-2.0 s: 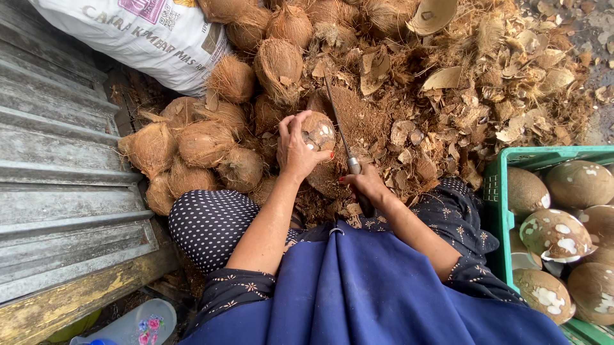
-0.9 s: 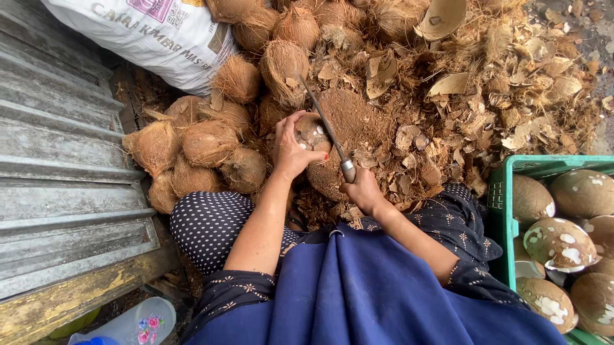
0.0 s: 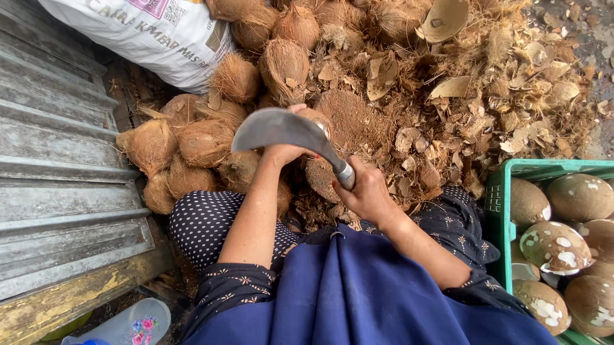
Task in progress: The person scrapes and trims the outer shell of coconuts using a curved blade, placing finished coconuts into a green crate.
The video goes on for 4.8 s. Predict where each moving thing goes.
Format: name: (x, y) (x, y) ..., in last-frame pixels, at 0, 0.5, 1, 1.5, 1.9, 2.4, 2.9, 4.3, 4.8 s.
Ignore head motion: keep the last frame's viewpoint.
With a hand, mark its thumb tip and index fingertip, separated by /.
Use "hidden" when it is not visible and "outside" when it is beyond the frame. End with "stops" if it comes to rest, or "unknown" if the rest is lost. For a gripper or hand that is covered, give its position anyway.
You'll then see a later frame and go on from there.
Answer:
partly shelled coconut with white patches: (309, 128) (309, 127) (309, 130) (308, 135) (316, 141) (307, 142) stops
curved blade knife: (315, 140) (312, 150) (315, 142) (348, 138) (352, 144) (332, 145) (340, 140) (331, 150) (331, 149)
left hand: (326, 158)/(309, 109) (320, 155)/(310, 110) (319, 153)/(319, 110) (315, 169)/(303, 119) (329, 171)/(312, 122) (313, 173)/(298, 123) (322, 169)/(301, 122) (314, 168)/(307, 121) (309, 174)/(304, 122)
right hand: (341, 187)/(344, 174) (334, 192)/(337, 180) (332, 191)/(340, 184) (346, 191)/(354, 178) (344, 192)/(348, 190) (330, 194)/(332, 191) (336, 193)/(340, 184) (339, 194)/(342, 192) (330, 198)/(333, 194)

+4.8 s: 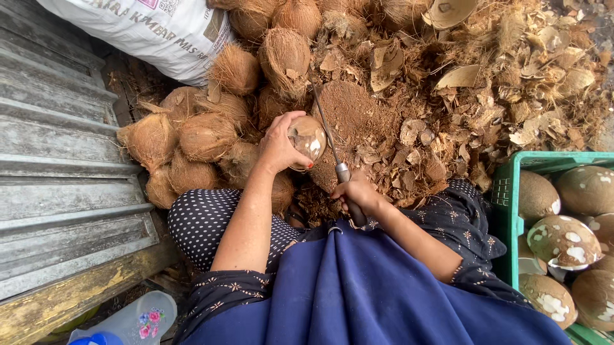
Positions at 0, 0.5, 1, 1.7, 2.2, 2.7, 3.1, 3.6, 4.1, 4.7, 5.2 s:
partly shelled coconut with white patches: (304, 139) (306, 132) (304, 134) (307, 134) (305, 132) (304, 130) (304, 132) (301, 134) (298, 133) (314, 131) (306, 137)
curved blade knife: (332, 144) (340, 155) (328, 139) (346, 139) (335, 136) (338, 134) (334, 138) (329, 142) (323, 142) (339, 139) (347, 142)
left hand: (310, 170)/(304, 118) (311, 167)/(301, 115) (318, 161)/(307, 117) (313, 164)/(304, 115) (310, 165)/(301, 114) (308, 163)/(304, 114) (307, 165)/(305, 115) (305, 166)/(305, 115) (302, 167)/(303, 118) (328, 161)/(312, 113) (324, 153)/(292, 113)
right hand: (332, 194)/(335, 189) (347, 209)/(350, 201) (333, 191)/(338, 186) (346, 188)/(353, 181) (333, 188)/(338, 185) (336, 186)/(343, 179) (331, 187)/(338, 177) (325, 187)/(330, 184) (317, 190)/(322, 187) (344, 190)/(347, 177) (350, 194)/(354, 187)

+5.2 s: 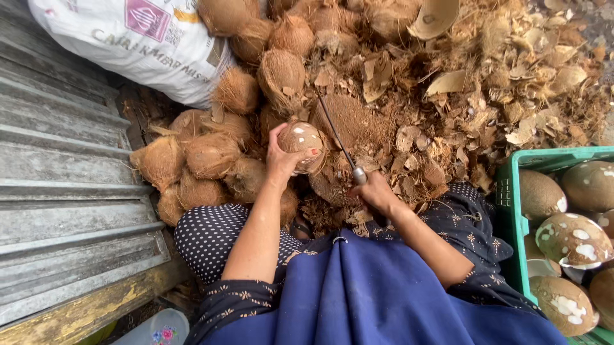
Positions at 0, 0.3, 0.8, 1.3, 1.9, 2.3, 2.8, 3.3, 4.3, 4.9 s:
curved blade knife: (343, 149) (336, 149) (328, 146) (354, 153) (345, 160) (324, 147) (316, 149) (320, 145) (348, 148) (338, 150)
left hand: (321, 160)/(288, 124) (325, 172)/(296, 126) (326, 170)/(296, 130) (322, 176)/(291, 132) (324, 173)/(291, 128) (327, 170)/(307, 128) (325, 162)/(286, 130) (324, 169)/(288, 134) (326, 174)/(298, 128) (336, 167)/(314, 130)
right hand: (349, 198)/(353, 192) (345, 198)/(351, 187) (340, 197)/(342, 187) (354, 197)/(358, 192) (350, 207)/(352, 197) (332, 192)/(338, 184) (330, 191)/(334, 180) (336, 200)/(338, 189) (348, 199)/(356, 191) (337, 195)/(343, 186)

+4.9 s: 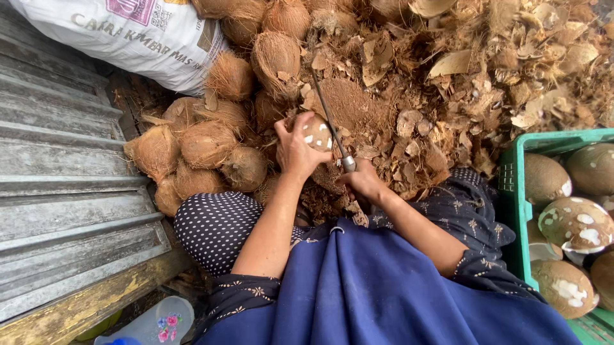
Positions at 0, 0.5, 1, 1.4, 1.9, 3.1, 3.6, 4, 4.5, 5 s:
curved blade knife: (337, 137) (339, 136) (348, 146) (358, 139) (352, 146) (341, 143) (338, 130) (335, 134) (337, 138) (341, 137)
left hand: (335, 156)/(311, 117) (331, 163)/(316, 123) (331, 164)/(320, 123) (335, 163)/(322, 122) (320, 144)/(287, 110) (328, 151)/(290, 108) (330, 151)/(297, 114) (329, 156)/(293, 121) (327, 161)/(295, 122) (325, 161)/(293, 125)
right hand: (336, 184)/(342, 175) (336, 191)/(342, 182) (343, 187)/(346, 177) (342, 178)/(349, 172) (343, 186)/(350, 179) (345, 192)/(350, 185) (338, 181)/(342, 177) (341, 187)/(348, 181) (350, 193)/(353, 184) (344, 190)/(349, 183)

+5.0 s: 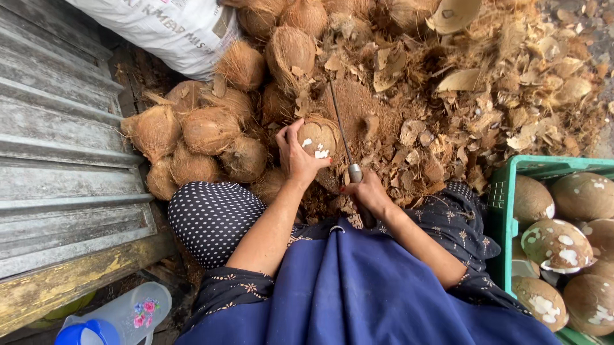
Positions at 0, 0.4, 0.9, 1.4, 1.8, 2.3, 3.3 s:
curved blade knife: (345, 144) (342, 146) (339, 139) (338, 141) (327, 129) (339, 120) (343, 137)
left hand: (328, 165)/(301, 125) (328, 165)/(302, 125) (322, 167)/(307, 119) (329, 151)/(304, 114) (328, 156)/(312, 117) (323, 159)/(304, 114) (322, 160)/(299, 116)
right hand: (343, 196)/(348, 189) (338, 195)/(343, 189) (336, 191)/(341, 185) (336, 183)/(341, 181) (336, 175)/(344, 170) (337, 178)/(343, 170) (343, 189)/(348, 187)

